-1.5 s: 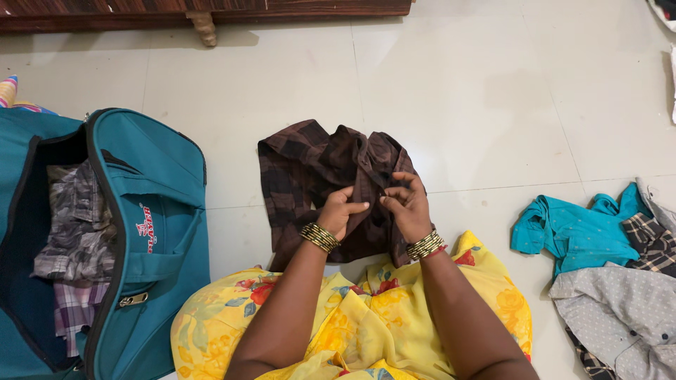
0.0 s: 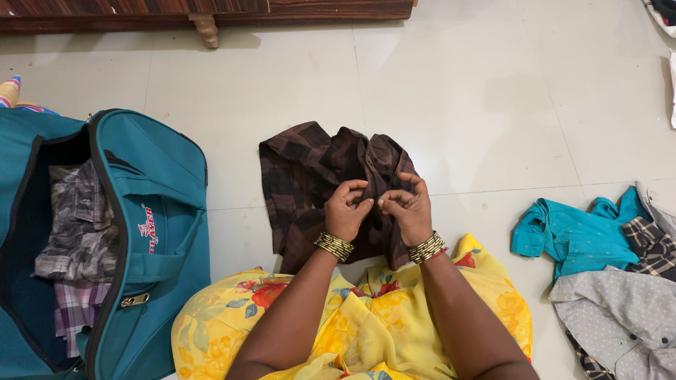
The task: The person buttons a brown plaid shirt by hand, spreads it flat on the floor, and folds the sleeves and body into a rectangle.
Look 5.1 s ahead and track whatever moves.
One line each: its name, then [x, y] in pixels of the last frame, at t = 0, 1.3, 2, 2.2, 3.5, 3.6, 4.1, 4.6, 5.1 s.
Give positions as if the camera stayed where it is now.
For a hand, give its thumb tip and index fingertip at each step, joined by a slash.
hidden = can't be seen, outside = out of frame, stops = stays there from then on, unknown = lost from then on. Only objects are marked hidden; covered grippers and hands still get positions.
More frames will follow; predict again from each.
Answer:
left hand: [372, 200]/[366, 183] [371, 196]/[369, 204] [370, 196]/[369, 205] [369, 196]/[369, 205] [370, 208]/[368, 188] [370, 206]/[366, 186] stops
right hand: [384, 202]/[400, 177] [376, 205]/[395, 180] [384, 199]/[395, 178] [379, 206]/[398, 177] [380, 207]/[393, 178] [384, 204]/[395, 178] [386, 203]/[396, 177] [382, 206]/[390, 180] [382, 208]/[387, 183]

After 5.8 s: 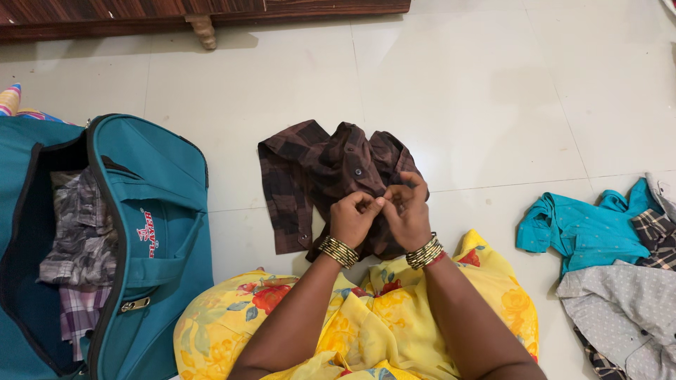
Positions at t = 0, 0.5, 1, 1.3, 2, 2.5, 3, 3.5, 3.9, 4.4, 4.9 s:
left hand: [384, 199]/[373, 203] [374, 196]/[367, 203] [370, 197]/[368, 208] [373, 194]/[370, 204] [359, 188]/[354, 194] [361, 188]/[356, 193] [361, 189]/[358, 192] [365, 190]/[361, 193] [381, 197]/[373, 195] [382, 204]/[376, 199] [387, 203]/[382, 199]
right hand: [383, 201]/[406, 175] [377, 206]/[395, 181] [382, 201]/[394, 177] [374, 210]/[393, 176] [397, 204]/[400, 174] [385, 206]/[392, 180] [379, 207]/[387, 184] [376, 219]/[384, 185] [400, 200]/[402, 173] [395, 207]/[403, 171] [390, 205]/[406, 171]

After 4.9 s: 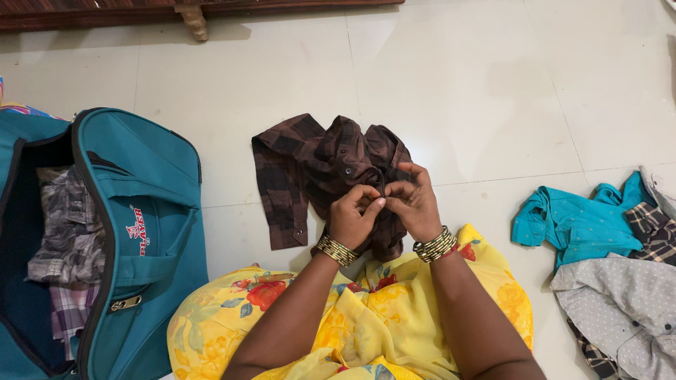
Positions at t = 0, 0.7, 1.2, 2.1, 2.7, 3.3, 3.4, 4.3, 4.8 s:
brown plaid shirt: [336, 176] [337, 177] [338, 177] [337, 177] [337, 178] [336, 179] [335, 179] [344, 188] [349, 195]
left hand: [383, 199]/[377, 195] [380, 201]/[375, 196] [378, 200]/[374, 199] [380, 199]/[380, 197] [377, 198]/[379, 193] [376, 196]/[376, 196] [375, 197]/[372, 196] [366, 224]/[365, 224] [346, 207]/[342, 203]
right hand: [387, 200]/[402, 166] [394, 199]/[398, 171] [392, 198]/[400, 171] [388, 198]/[410, 170] [387, 200]/[406, 168] [381, 201]/[404, 172] [376, 203]/[400, 173] [370, 251]/[357, 237] [373, 208]/[372, 199]

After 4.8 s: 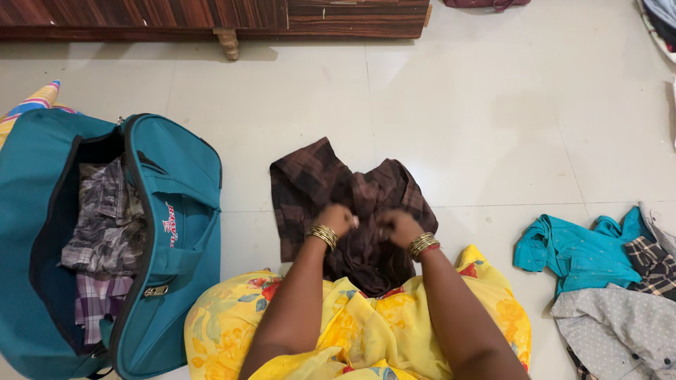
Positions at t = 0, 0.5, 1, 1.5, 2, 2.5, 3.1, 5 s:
brown plaid shirt: [359, 211] [357, 223] [373, 210] [350, 152] [345, 184] [349, 182] [356, 170] [451, 140]
left hand: [356, 223]/[352, 219] [316, 164]/[314, 164] [295, 145]/[290, 147] [195, 118]/[175, 113] [318, 229]/[315, 218] [312, 220]/[310, 214] [297, 162]/[290, 159] outside
right hand: [382, 224]/[382, 216] [408, 192]/[413, 188] [447, 174]/[454, 165] [525, 179]/[539, 170] [417, 230]/[418, 223] [382, 278]/[366, 260] [427, 190]/[432, 190] unknown

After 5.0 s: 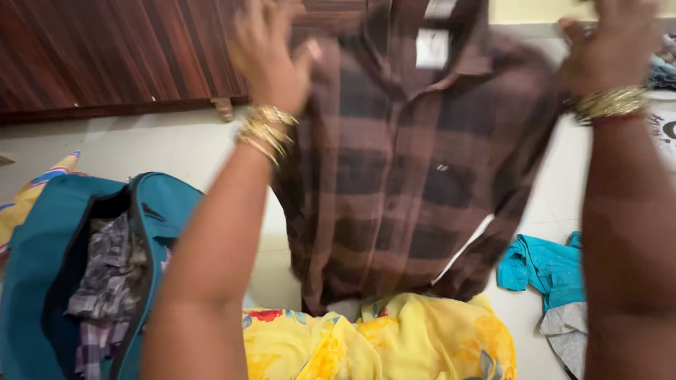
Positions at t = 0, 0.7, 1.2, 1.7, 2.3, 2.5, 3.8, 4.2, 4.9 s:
brown plaid shirt: [401, 169] [379, 227] [380, 231] [385, 231] [383, 229] [379, 228] [346, 212] [345, 220] [335, 222]
left hand: [318, 53]/[294, 24] [344, 287]/[336, 264] [368, 289]/[372, 257] [377, 296]/[380, 263] [377, 295]/[380, 262] [375, 294]/[378, 259] [310, 275]/[316, 243] [288, 237]/[275, 242] [257, 254]/[230, 243]

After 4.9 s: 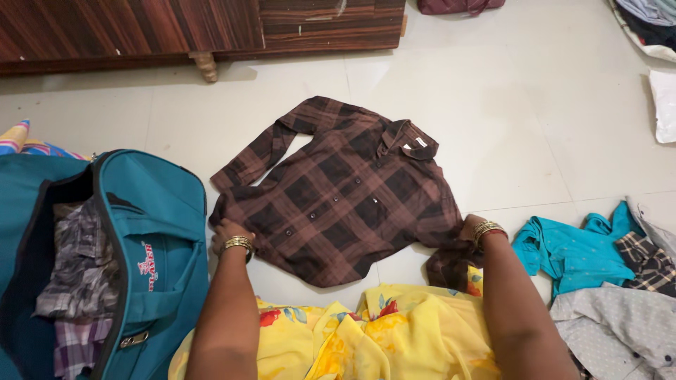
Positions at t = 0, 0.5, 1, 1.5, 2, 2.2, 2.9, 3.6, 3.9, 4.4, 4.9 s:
brown plaid shirt: [338, 196] [352, 197] [350, 213] [393, 190] [484, 132] [498, 122] [445, 117] [388, 143] stops
left hand: [253, 232]/[223, 221] [331, 157]/[322, 138] [364, 143]/[374, 128] [336, 125]/[341, 107] outside outside [301, 1]/outside [334, 233]/[335, 209] [335, 249]/[338, 227] [336, 241]/[338, 214] [339, 242]/[337, 216]
right hand: [452, 243]/[462, 221] [447, 213]/[457, 208] [432, 235]/[441, 220] [501, 198]/[502, 198] outside outside [443, 254]/[437, 228] [456, 228]/[458, 217] [500, 254]/[496, 227] [528, 242]/[529, 237] [590, 235]/[584, 222]

